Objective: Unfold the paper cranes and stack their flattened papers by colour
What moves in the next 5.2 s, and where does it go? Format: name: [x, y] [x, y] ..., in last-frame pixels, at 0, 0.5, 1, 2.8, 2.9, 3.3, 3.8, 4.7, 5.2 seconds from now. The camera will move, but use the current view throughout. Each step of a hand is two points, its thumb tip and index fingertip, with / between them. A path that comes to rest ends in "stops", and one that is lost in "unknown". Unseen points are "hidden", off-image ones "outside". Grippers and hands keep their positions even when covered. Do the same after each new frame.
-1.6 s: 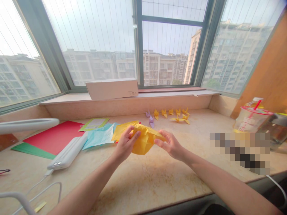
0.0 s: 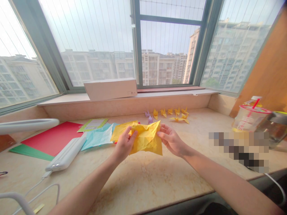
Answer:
yellow origami paper sheet: [146, 138] [142, 129] [142, 132] [130, 132] [130, 132] [126, 130] stops
yellow origami crane paper: [184, 118] [184, 118] [184, 118] [184, 118] [184, 117] [185, 117] [148, 142] [145, 135] [150, 141]
left hand: [139, 132]/[135, 135] [133, 128]/[131, 130] [135, 129]/[134, 130] [130, 137]/[136, 135] unknown
right hand: [158, 133]/[156, 129] [153, 140]/[149, 136] [154, 135]/[151, 136] [167, 122]/[164, 122] [175, 117]/[173, 114] [188, 116]/[186, 116] [150, 136]/[149, 138] [154, 137]/[153, 135] [153, 138]/[151, 140]

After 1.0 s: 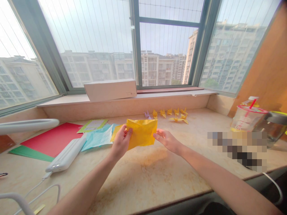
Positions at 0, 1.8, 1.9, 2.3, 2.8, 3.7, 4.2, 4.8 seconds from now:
yellow origami paper sheet: [142, 133] [130, 132] [130, 132] [126, 131] stops
yellow origami crane paper: [183, 118] [183, 118] [184, 118] [184, 117] [148, 142] [145, 136] [150, 141] [151, 141]
left hand: [135, 129]/[134, 130] [130, 138]/[136, 135] unknown
right hand: [154, 135]/[151, 136] [166, 123]/[164, 122] [174, 117]/[172, 115] [187, 116]/[185, 117] [150, 136]/[149, 139] [154, 138]/[153, 135] [153, 138]/[150, 140] [154, 138]/[152, 139]

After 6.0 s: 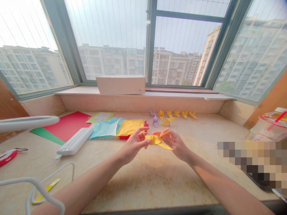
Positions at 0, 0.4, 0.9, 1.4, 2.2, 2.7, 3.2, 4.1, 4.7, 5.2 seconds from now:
yellow origami crane paper: [157, 140] [153, 149] [151, 141] [152, 134] [154, 130] [153, 131] [151, 137] [153, 141] [148, 143] [150, 141]
left hand: [152, 140]/[150, 130] [153, 143]/[151, 133] [146, 135]/[143, 127] [153, 142]/[150, 143] [149, 137]/[148, 139] [146, 133]/[144, 137] [146, 132]/[149, 139] [153, 141]/[151, 142] [151, 142]/[149, 143] [152, 144]/[148, 143]
right hand: [162, 138]/[159, 138] [157, 144]/[153, 146] [155, 142]/[153, 138] [157, 141]/[152, 134] [158, 135]/[156, 130] [160, 139]/[157, 136] [162, 141]/[156, 142] [163, 140]/[160, 144] [157, 146]/[152, 140] [162, 140]/[160, 141]

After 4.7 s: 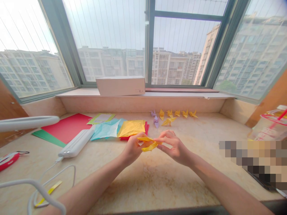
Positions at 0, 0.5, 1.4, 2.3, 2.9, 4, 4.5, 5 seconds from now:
yellow origami crane paper: [149, 144] [151, 142] [149, 147] [153, 144] [150, 138] stops
left hand: [152, 143]/[150, 144] [153, 145]/[149, 144] [154, 145]/[151, 142] [154, 143]/[149, 128] [147, 140]/[148, 137] [148, 138]/[149, 135] [148, 136]/[148, 133] [145, 140]/[149, 134]
right hand: [158, 147]/[153, 141] [163, 141]/[161, 142] [157, 148]/[156, 148] [160, 143]/[158, 141] [151, 155]/[149, 138] [161, 140]/[156, 131] [160, 135]/[158, 137] [158, 143]/[153, 141]

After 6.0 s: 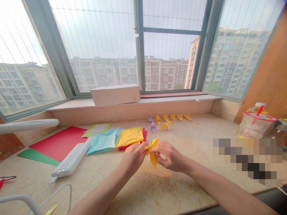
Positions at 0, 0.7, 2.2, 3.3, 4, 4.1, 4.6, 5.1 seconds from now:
yellow origami crane paper: [152, 150] [145, 146] [154, 146] [153, 150] [154, 147] [154, 147] [156, 151] [159, 153]
left hand: [146, 150]/[147, 148] [142, 145]/[144, 144] [152, 147]/[150, 140] [153, 151]/[151, 148] [152, 149]/[153, 151] [155, 151]/[154, 149] [156, 164]/[157, 153] [156, 160]/[159, 159]
right hand: [157, 156]/[151, 156] [158, 150]/[154, 143] [162, 143]/[158, 141] [159, 144]/[153, 144] [160, 142]/[154, 140] [160, 140]/[155, 142] [162, 137]/[158, 140] [164, 137]/[162, 140]

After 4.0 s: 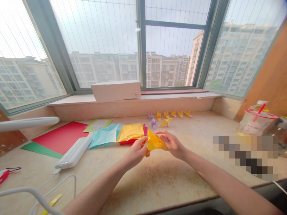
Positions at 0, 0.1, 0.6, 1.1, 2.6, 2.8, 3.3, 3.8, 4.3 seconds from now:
yellow origami crane paper: [155, 142] [155, 142] [156, 146] [159, 148] [158, 143] [155, 137] [154, 142] [155, 161] [149, 141]
left hand: [153, 144]/[154, 145] [156, 146]/[154, 144] [156, 158]/[157, 148] [157, 154]/[159, 153] [150, 147]/[157, 139] [148, 138]/[153, 140] [142, 131]/[145, 134] [153, 144]/[148, 150] [141, 132]/[141, 138]
right hand: [161, 137]/[155, 135] [161, 135]/[155, 137] [163, 132]/[158, 135] [165, 133]/[162, 136] [162, 134]/[164, 136] [165, 130]/[163, 134] [163, 130]/[161, 133] [158, 143]/[155, 141] [158, 142]/[157, 151]

